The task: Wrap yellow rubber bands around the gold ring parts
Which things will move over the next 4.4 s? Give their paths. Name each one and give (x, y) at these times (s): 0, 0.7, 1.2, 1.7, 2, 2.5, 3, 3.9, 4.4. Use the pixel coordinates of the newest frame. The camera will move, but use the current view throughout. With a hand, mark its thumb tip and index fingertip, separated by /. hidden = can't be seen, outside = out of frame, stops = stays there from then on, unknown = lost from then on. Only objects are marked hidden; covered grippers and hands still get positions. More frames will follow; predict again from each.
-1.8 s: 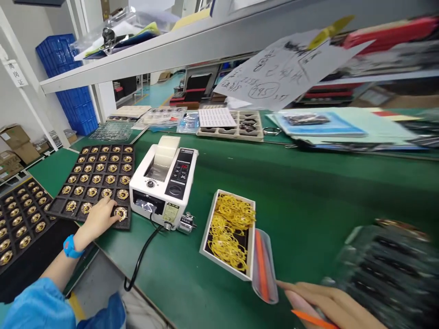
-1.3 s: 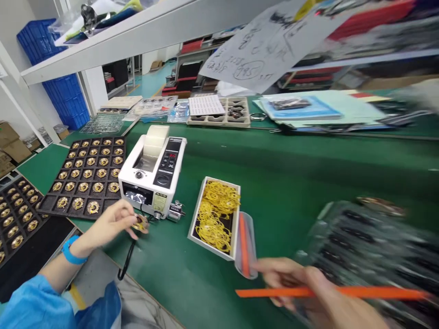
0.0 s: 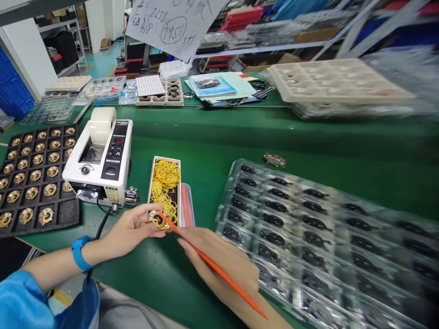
orange plastic stick: (211, 264) (236, 265) (236, 259) (197, 256) (180, 238) (185, 236) (282, 228) (205, 226) (193, 224)
gold ring part: (158, 219) (155, 224) (151, 224) (152, 223) (156, 226) (156, 222) (145, 208) (157, 221) (159, 224)
small dark disc with wire: hidden hidden hidden hidden hidden hidden hidden (174, 225) (161, 225)
left hand: (165, 225)/(169, 206) (167, 234)/(166, 217) (169, 233)/(162, 221) (165, 232)/(161, 218) (157, 241)/(166, 218) (154, 237)/(164, 215) (154, 219)/(149, 200) (164, 233)/(169, 210) (164, 235)/(172, 212)
right hand: (184, 240)/(173, 235) (200, 234)/(186, 231) (203, 234)/(190, 229) (186, 237)/(174, 238) (169, 227)/(163, 228) (167, 231)/(168, 241) (219, 219)/(217, 228) (183, 222)/(182, 237) (167, 222)/(166, 232)

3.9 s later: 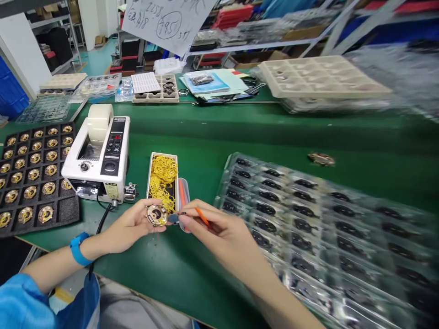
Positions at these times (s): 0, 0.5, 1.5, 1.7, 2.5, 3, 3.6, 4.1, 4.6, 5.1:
orange plastic stick: (202, 218) (191, 217) (182, 218) (181, 216) (183, 241) (185, 241) (182, 243) (182, 242) (188, 247) (187, 236)
gold ring part: (156, 215) (159, 218) (155, 218) (154, 219) (154, 220) (155, 223) (155, 224) (154, 223) (152, 226) (155, 219)
small dark disc with wire: (173, 218) (160, 219) (155, 219) (156, 219) hidden hidden hidden hidden hidden hidden
left hand: (163, 226)/(167, 204) (164, 228)/(171, 206) (165, 217)/(160, 211) (165, 218)/(161, 214) (167, 218)/(156, 217) (167, 219)/(158, 219) (158, 225)/(163, 218) (162, 225)/(160, 219) (167, 229)/(153, 227) (166, 219)/(156, 224)
right hand: (181, 214)/(181, 229) (166, 215)/(165, 225) (162, 215)/(162, 217) (160, 216)/(165, 227) (164, 218)/(157, 217) (168, 218)/(158, 219) (164, 224)/(158, 222) (162, 221)/(161, 221) (162, 226)/(161, 234) (166, 218)/(170, 239)

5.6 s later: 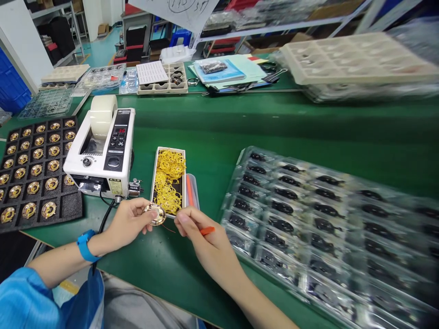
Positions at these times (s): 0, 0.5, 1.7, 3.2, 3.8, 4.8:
orange plastic stick: (206, 231) (204, 224) (197, 222) (194, 225) (191, 223) (185, 222)
gold ring part: (156, 214) (162, 216) (184, 226) (170, 230) (192, 236) (180, 224)
left hand: (166, 212)/(157, 220) (155, 224)/(166, 211) (169, 220)/(161, 230) (182, 237)/(183, 221) (166, 229)/(183, 223) (177, 220)/(164, 219)
right hand: (179, 211)/(179, 231) (171, 215)/(174, 229) (184, 218)/(177, 228) (181, 226)/(176, 237) (186, 215)/(178, 226) (164, 215)/(172, 228)

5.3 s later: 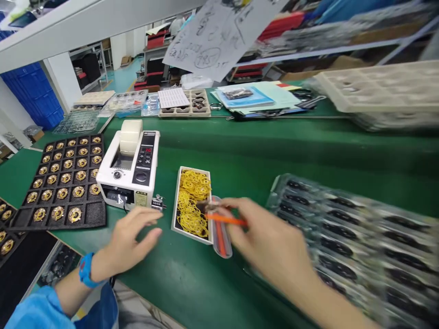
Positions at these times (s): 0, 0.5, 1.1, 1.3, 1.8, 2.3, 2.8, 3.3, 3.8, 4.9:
orange plastic stick: (226, 219) (256, 224) (312, 233) (265, 255) (254, 261) (242, 290) (223, 273) (265, 280) (230, 277) (219, 244)
gold ring part: (204, 207) (344, 177) stops
gold ring part: (95, 189) (94, 190) (185, 222) (181, 214) (186, 219) (186, 219) (186, 224) (181, 227) (183, 228) (185, 225)
left hand: (155, 229)/(163, 220) (94, 189)/(93, 191) (189, 219)/(188, 207) (187, 213)/(184, 204) (187, 219)/(191, 206) (190, 220)/(191, 207) (193, 225)/(193, 214) (197, 234)/(189, 222) (196, 238)/(190, 224) (179, 240)/(189, 217)

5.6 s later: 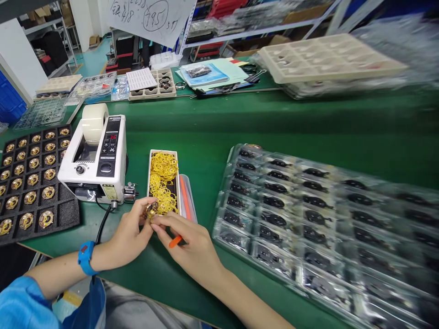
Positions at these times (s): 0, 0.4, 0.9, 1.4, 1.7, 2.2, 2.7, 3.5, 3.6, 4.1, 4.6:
orange plastic stick: (176, 240) (189, 209) (264, 223) (248, 210) (196, 212) (190, 215) (181, 215) (173, 221) (183, 237) stops
gold ring part: (152, 211) (144, 202) (147, 210) (154, 214) (158, 214) (160, 217) (159, 218) (156, 216) (157, 218) (155, 220) (152, 221)
small dark disc with wire: hidden hidden hidden (215, 204) (164, 215) (160, 217) (158, 218) hidden hidden hidden hidden
left hand: (151, 221)/(157, 201) (147, 216)/(146, 195) (153, 218)/(152, 200) (158, 221)/(161, 205) (161, 221)/(168, 201) (164, 224)/(170, 205) (167, 222)/(167, 210) (157, 220)/(161, 218) (152, 217)/(156, 220) (165, 221)/(157, 211) (159, 224)/(160, 215)
right hand: (156, 223)/(151, 230) (184, 205)/(171, 208) (246, 221)/(232, 220) (217, 206)/(215, 214) (167, 212)/(168, 221) (165, 215)/(166, 223) (164, 213)/(165, 222) (162, 215)/(163, 224) (162, 220)/(161, 224) (162, 216)/(158, 217) (160, 219)/(156, 219)

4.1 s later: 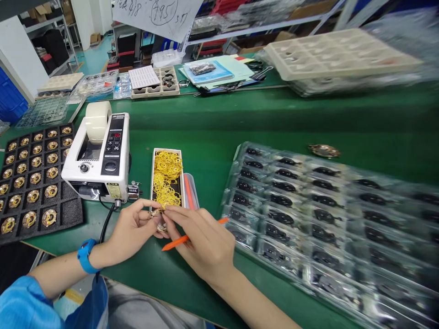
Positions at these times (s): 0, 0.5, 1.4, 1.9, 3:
orange plastic stick: (192, 236) (190, 237) (190, 239) (190, 234) (212, 232)
gold ring part: (160, 219) (156, 220) (155, 223) (155, 220) (172, 208)
left hand: (170, 220)/(162, 210) (163, 223)/(164, 214) (170, 221)/(157, 220) (170, 222)/(158, 224) (104, 200)/(118, 208)
right hand: (167, 215)/(163, 216) (165, 218)/(161, 218) (168, 220)/(164, 228) (166, 219)/(171, 238) (175, 217)/(179, 229)

